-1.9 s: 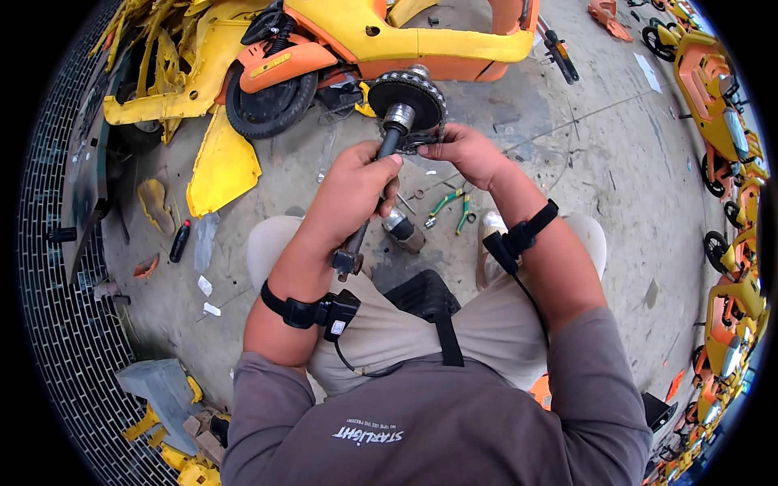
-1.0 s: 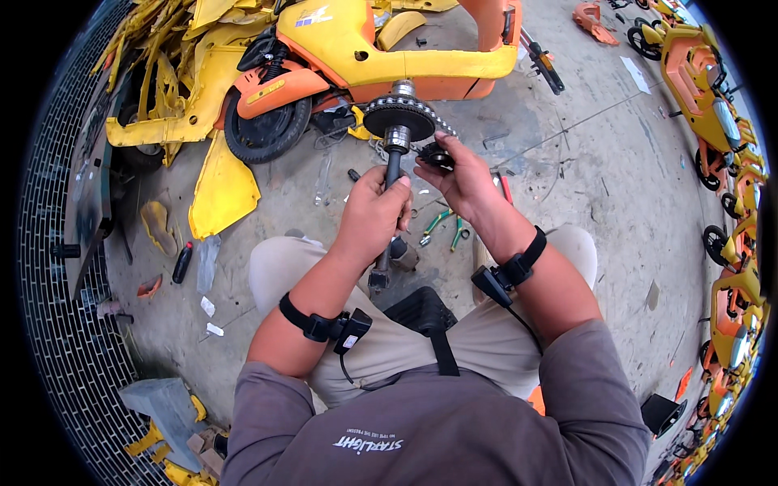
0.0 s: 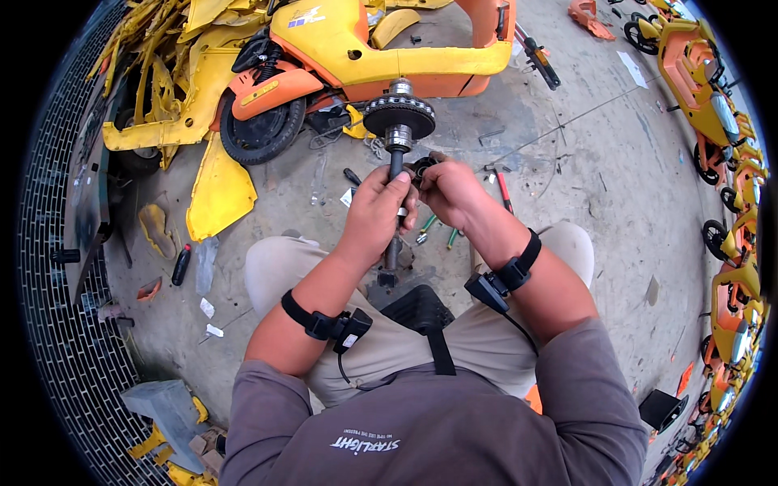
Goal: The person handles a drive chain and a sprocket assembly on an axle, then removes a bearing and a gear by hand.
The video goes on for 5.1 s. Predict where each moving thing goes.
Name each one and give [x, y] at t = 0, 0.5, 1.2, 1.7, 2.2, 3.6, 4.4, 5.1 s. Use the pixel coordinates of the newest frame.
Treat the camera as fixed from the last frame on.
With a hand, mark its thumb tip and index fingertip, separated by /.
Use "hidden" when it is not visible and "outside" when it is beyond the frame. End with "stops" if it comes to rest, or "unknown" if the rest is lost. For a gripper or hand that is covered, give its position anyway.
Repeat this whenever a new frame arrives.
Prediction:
steel axle with large sprocket and chain: [396, 156] [404, 163] [439, 161] [434, 173] [425, 176] [418, 174] [408, 163] [386, 166]
small black sprocket: [423, 169] [427, 187] [450, 178] [443, 190] [433, 195] [430, 188] [428, 181] [504, 143]
left hand: [404, 176]/[414, 178] [414, 185]/[419, 187] [431, 200]/[440, 220] [437, 207]/[436, 221] [438, 209]/[425, 223] [434, 212]/[425, 218] [424, 209]/[409, 219] [401, 205]/[387, 215]
right hand: [421, 171]/[414, 159] [416, 148]/[400, 171] [437, 134]/[425, 147] [429, 143]/[421, 161] [417, 150]/[411, 164] [412, 149]/[406, 161] [412, 147]/[405, 166] [501, 107]/[483, 116]

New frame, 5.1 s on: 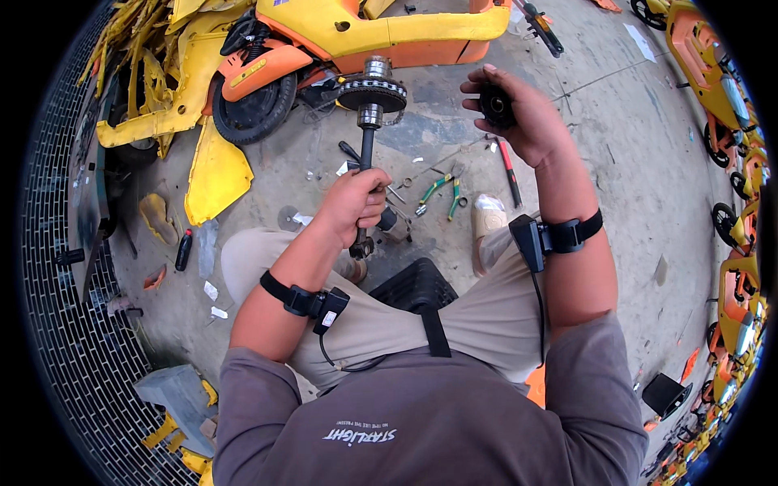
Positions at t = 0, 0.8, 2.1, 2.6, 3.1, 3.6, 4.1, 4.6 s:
steel axle with large sprocket and chain: [368, 136] [380, 198] [390, 210] [391, 210] [391, 211] [371, 156] [382, 165] [386, 175]
small black sprocket: [496, 106] [492, 119] [458, 115] [449, 119] [464, 108] [481, 97] [465, 102] [458, 112]
round metal bearing: [497, 106] hidden [457, 115] [448, 118] hidden hidden hidden hidden
left hand: [387, 176]/[372, 187] [368, 235]/[362, 237] [376, 241]/[369, 236] [378, 240]/[370, 236] [373, 242]/[365, 232] [350, 188]/[342, 179] [366, 187]/[359, 184] [375, 194]/[368, 191]
right hand: [490, 67]/[472, 78] [475, 84]/[462, 88] [483, 57]/[427, 82] [447, 101]/[428, 89] [456, 101]/[451, 91] [475, 89]/[476, 89] [460, 99]/[472, 101] [453, 111]/[464, 110]

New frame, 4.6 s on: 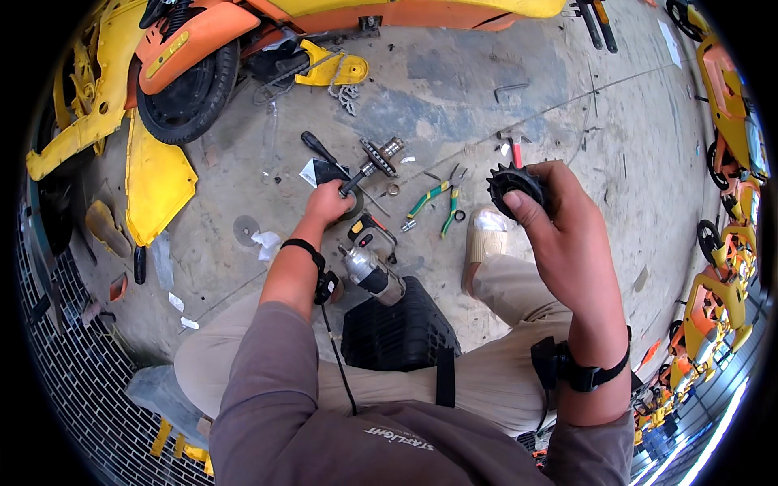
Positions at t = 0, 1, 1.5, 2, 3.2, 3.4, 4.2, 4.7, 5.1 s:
small black sprocket: [518, 194] [394, 323] [412, 320] [397, 310] [381, 291] [391, 291] [370, 259] [264, 234] [250, 237]
round metal bearing: hidden [402, 320] [411, 321] [397, 311] [385, 293] [395, 292] [573, 205] [462, 103] [421, 155]
left hand: [351, 197]/[343, 190] [351, 311]/[415, 288] [374, 327]/[398, 276] [363, 321]/[376, 265] [356, 293]/[353, 251] [367, 288]/[370, 257] [329, 260]/[349, 239] [210, 237]/[234, 211] [212, 234]/[228, 219]
right hand: [513, 198]/[526, 188] [434, 328]/[430, 341] [429, 337]/[445, 306] [428, 328]/[416, 272] [399, 327]/[408, 318] [411, 321]/[420, 315] [606, 196]/[572, 171] [460, 108]/[455, 110] [414, 165]/[421, 157]

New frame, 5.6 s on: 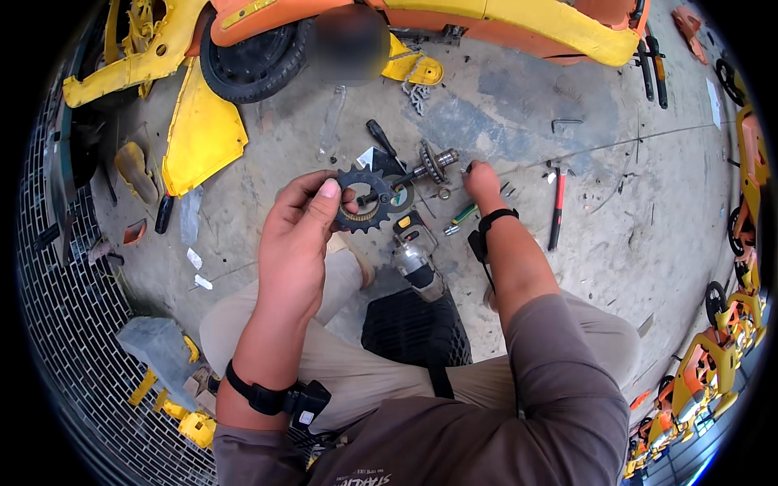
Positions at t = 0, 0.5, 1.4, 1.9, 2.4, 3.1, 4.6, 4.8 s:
small black sprocket: [360, 200] [434, 226] [480, 320] [475, 310] [475, 318] [478, 324] [470, 321] [466, 318]
round metal bearing: [469, 168] [529, 192] [556, 314] [569, 315] [565, 312] [559, 309] [567, 315] [567, 318]
small white paper scrap: [474, 176] [493, 188] [512, 279] [516, 277] [513, 280] [507, 282] [502, 295] [508, 293]
left hand: [331, 183]/[340, 174] [431, 207]/[439, 195] [504, 303]/[504, 272] [503, 299]/[497, 268] [506, 309]/[499, 279] [508, 310]/[497, 283] [508, 331]/[499, 302] [503, 326]/[499, 301]
right hand: [465, 172]/[471, 167] [501, 207]/[506, 189] [518, 320]/[525, 293] [540, 318]/[535, 291] [534, 312]/[524, 290] [526, 312]/[520, 288] [528, 321]/[524, 295] [528, 325]/[524, 299]

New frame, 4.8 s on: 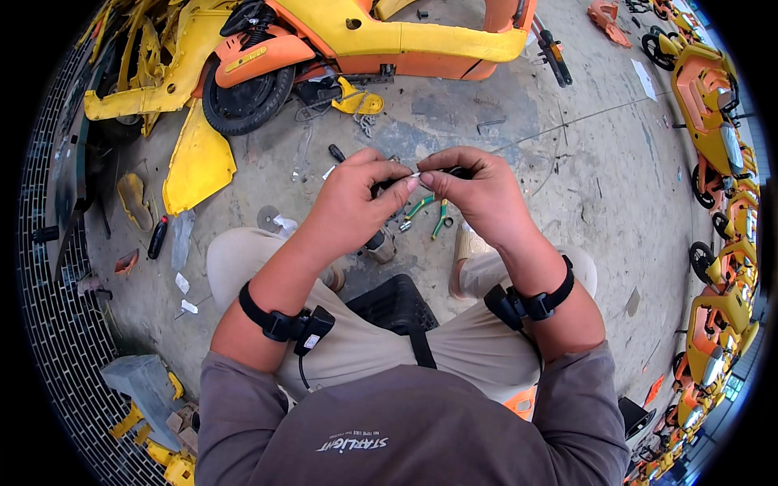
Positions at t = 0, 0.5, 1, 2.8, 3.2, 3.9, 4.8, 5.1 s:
small black sprocket: [384, 190] [380, 188] [378, 187] hidden hidden hidden [389, 209] [381, 222]
round metal bearing: [461, 173] [458, 173] [458, 168] [441, 162] [448, 155] [447, 155] [434, 169] [424, 178]
small white paper scrap: [415, 175] [415, 173] [414, 169] [430, 152] [439, 145] [435, 147] [411, 165] [409, 173]
left hand: [411, 187]/[408, 179] [409, 184]/[408, 173] [406, 180]/[405, 170] [417, 183]/[425, 149] [426, 195]/[431, 147] [418, 195]/[432, 149] [400, 166]/[409, 170] [406, 174]/[414, 180]
right hand: [427, 177]/[422, 168] [424, 179]/[422, 169] [429, 170]/[424, 157] [445, 159]/[439, 141] [455, 150]/[449, 133] [440, 160]/[439, 140] [422, 189]/[429, 148] [414, 201]/[419, 156]

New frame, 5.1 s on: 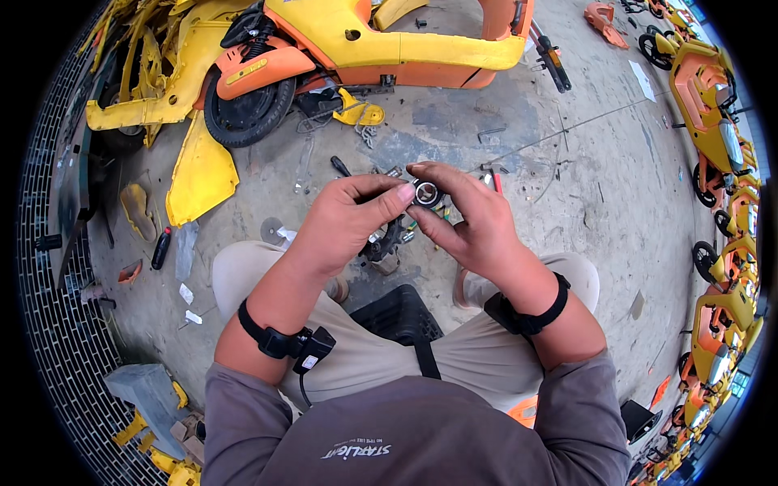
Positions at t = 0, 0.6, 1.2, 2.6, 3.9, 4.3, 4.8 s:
small black sprocket: [384, 237] [395, 226] [407, 183] stops
round metal bearing: [425, 193] [428, 186] [421, 189] [412, 183] stops
left hand: [408, 189]/[416, 194] [402, 179]/[410, 185] [387, 170]/[404, 156] [397, 184]/[405, 161] [408, 187]/[403, 155] [404, 181]/[402, 152] [394, 175]/[397, 157]
right hand: [417, 215]/[421, 171] [428, 203]/[430, 162] [428, 209]/[423, 171] [423, 203]/[419, 177] [426, 186]/[428, 183] [432, 178]/[427, 178] [437, 168]/[421, 171]

